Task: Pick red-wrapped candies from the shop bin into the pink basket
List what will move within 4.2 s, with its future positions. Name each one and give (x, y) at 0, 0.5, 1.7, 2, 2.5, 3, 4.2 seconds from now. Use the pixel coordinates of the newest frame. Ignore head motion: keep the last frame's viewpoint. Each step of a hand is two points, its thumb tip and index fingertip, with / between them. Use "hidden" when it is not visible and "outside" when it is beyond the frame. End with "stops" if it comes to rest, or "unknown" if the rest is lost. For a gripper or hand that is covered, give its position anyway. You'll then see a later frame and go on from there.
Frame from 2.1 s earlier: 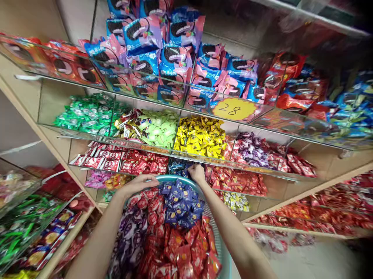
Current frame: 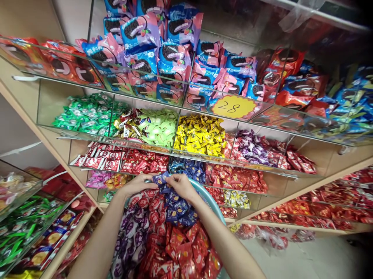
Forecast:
blue-wrapped candy: (161, 181) (162, 180) (198, 196) (200, 199) (198, 199) hidden hidden
right hand: (165, 178)/(168, 187) (169, 177)/(170, 186) (206, 195)/(207, 203) (207, 195)/(209, 203) (201, 195)/(206, 203) (199, 176)/(196, 178) (193, 167)/(192, 169)

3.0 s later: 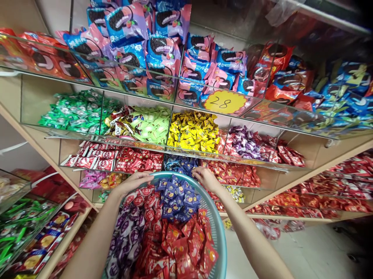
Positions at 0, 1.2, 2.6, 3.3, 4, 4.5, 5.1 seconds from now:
blue-wrapped candy: hidden (182, 165) (159, 182) (160, 180) (160, 183) (163, 178) (193, 185)
left hand: (154, 178)/(149, 185) (153, 178)/(151, 184) (153, 184)/(151, 185) (153, 179)/(151, 181) (154, 180)/(149, 183) (153, 178)/(155, 178) (153, 176)/(156, 177)
right hand: (194, 172)/(190, 174) (187, 164)/(187, 165) (163, 173)/(164, 176) (167, 174)/(168, 178) (163, 177)/(166, 182) (168, 171)/(170, 176) (200, 184)/(200, 187)

